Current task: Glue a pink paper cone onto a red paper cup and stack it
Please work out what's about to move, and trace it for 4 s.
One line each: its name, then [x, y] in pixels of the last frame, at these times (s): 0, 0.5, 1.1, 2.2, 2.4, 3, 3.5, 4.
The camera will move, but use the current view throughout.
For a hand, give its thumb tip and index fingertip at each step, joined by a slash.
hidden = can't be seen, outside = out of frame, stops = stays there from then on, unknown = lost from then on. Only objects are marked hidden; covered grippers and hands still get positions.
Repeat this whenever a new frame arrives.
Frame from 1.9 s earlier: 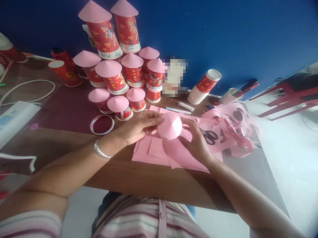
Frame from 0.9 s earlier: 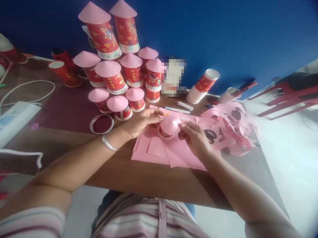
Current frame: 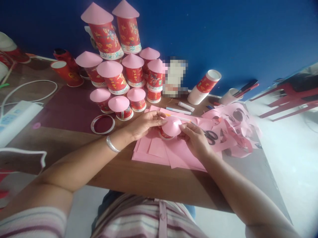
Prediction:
left hand: [168, 121]/[165, 117] [168, 122]/[165, 117] [167, 124]/[164, 117] [167, 139]/[170, 114] [171, 141]/[171, 115] [169, 143]/[168, 108] [172, 141]/[173, 116] [167, 127]/[165, 111]
right hand: [180, 125]/[181, 132] [179, 126]/[180, 133] [178, 128]/[179, 131] [185, 122]/[185, 122] [186, 123]/[186, 118] [175, 137]/[187, 116] [170, 135]/[181, 114] [169, 136]/[180, 113]

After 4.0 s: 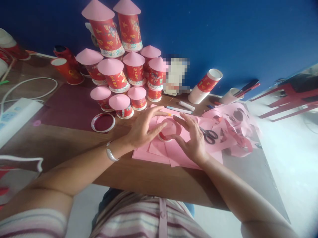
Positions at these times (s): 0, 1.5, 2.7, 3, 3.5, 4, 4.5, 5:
left hand: [167, 126]/[166, 110] [171, 118]/[166, 116] [165, 115]/[162, 113] [167, 127]/[168, 108] [169, 131]/[174, 110] [169, 134]/[173, 109] [169, 133]/[175, 109] [165, 118]/[163, 108]
right hand: [169, 135]/[181, 112] [168, 133]/[180, 111] [175, 133]/[187, 113] [182, 131]/[192, 114] [178, 125]/[181, 113] [175, 135]/[188, 114] [177, 134]/[187, 114] [174, 134]/[184, 113]

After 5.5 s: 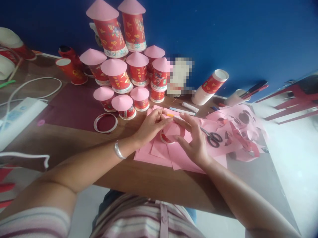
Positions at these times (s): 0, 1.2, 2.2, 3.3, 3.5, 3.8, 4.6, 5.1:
left hand: [174, 117]/[169, 116] [173, 116]/[169, 116] [177, 118]/[172, 115] [171, 116]/[168, 111] [174, 127]/[175, 112] [173, 138]/[177, 118] [170, 130]/[172, 114] [175, 119]/[171, 117]
right hand: [172, 136]/[184, 114] [171, 136]/[181, 114] [171, 136]/[182, 113] [185, 127]/[190, 113] [180, 135]/[191, 116] [175, 136]/[188, 116] [174, 137]/[188, 115] [172, 136]/[187, 114]

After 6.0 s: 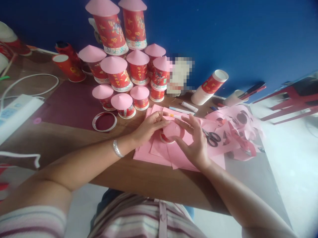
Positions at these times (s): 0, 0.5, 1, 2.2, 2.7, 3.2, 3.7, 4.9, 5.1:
left hand: [172, 120]/[169, 116] [171, 127]/[169, 113] [171, 132]/[172, 112] [174, 144]/[176, 116] [174, 141]/[172, 114] [175, 142]/[174, 120] [163, 124]/[166, 112] [172, 115]/[172, 114] [169, 114]/[167, 114]
right hand: [171, 136]/[189, 112] [172, 135]/[188, 112] [172, 136]/[188, 113] [181, 125]/[186, 111] [179, 131]/[182, 112] [169, 135]/[171, 116] [168, 137]/[172, 116] [166, 135]/[170, 115] [168, 136]/[173, 114]

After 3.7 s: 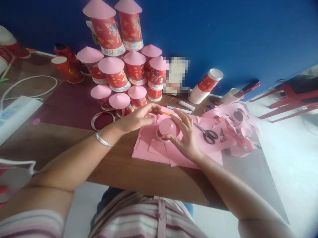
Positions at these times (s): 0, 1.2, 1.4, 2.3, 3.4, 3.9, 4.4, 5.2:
pink paper cone: [168, 128] [167, 128] [168, 127] [168, 128] [168, 128] [169, 128] [169, 128] [163, 116]
short red paper cup: [162, 136] [162, 136] [162, 136] [164, 137] [164, 135] [164, 135] [164, 134] [161, 126]
left hand: [160, 122]/[163, 111] [169, 114]/[169, 113] [166, 112]/[165, 113] [167, 121]/[167, 115] [169, 146]/[171, 112] [172, 140]/[175, 121] [173, 141]/[176, 119] [173, 131]/[167, 119]

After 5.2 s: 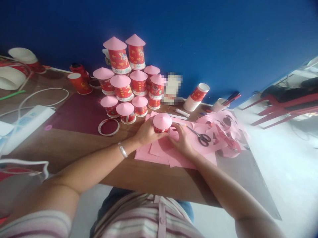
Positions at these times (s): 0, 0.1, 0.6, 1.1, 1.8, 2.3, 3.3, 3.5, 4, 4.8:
pink paper cone: [162, 121] [165, 122] [164, 121] [163, 122] [118, 97] [97, 82] [100, 87] [99, 88] [117, 88] [145, 87]
short red paper cup: [160, 130] [161, 130] [159, 128] [158, 129] [118, 112] [100, 95] [103, 99] [103, 100] [118, 100] [144, 99]
left hand: [171, 134]/[166, 124] [171, 136]/[166, 123] [167, 134]/[161, 119] [165, 134]/[159, 119] [131, 112]/[112, 94] [109, 99]/[88, 84] [112, 102]/[94, 87] [112, 102]/[96, 87] unknown
right hand: [167, 135]/[168, 124] [166, 136]/[167, 126] [166, 136]/[167, 128] [161, 138]/[164, 127] [160, 136]/[160, 126] [162, 138]/[158, 130] [161, 137]/[157, 132] [161, 138]/[157, 132] [159, 135]/[158, 126] [138, 105]/[147, 93]

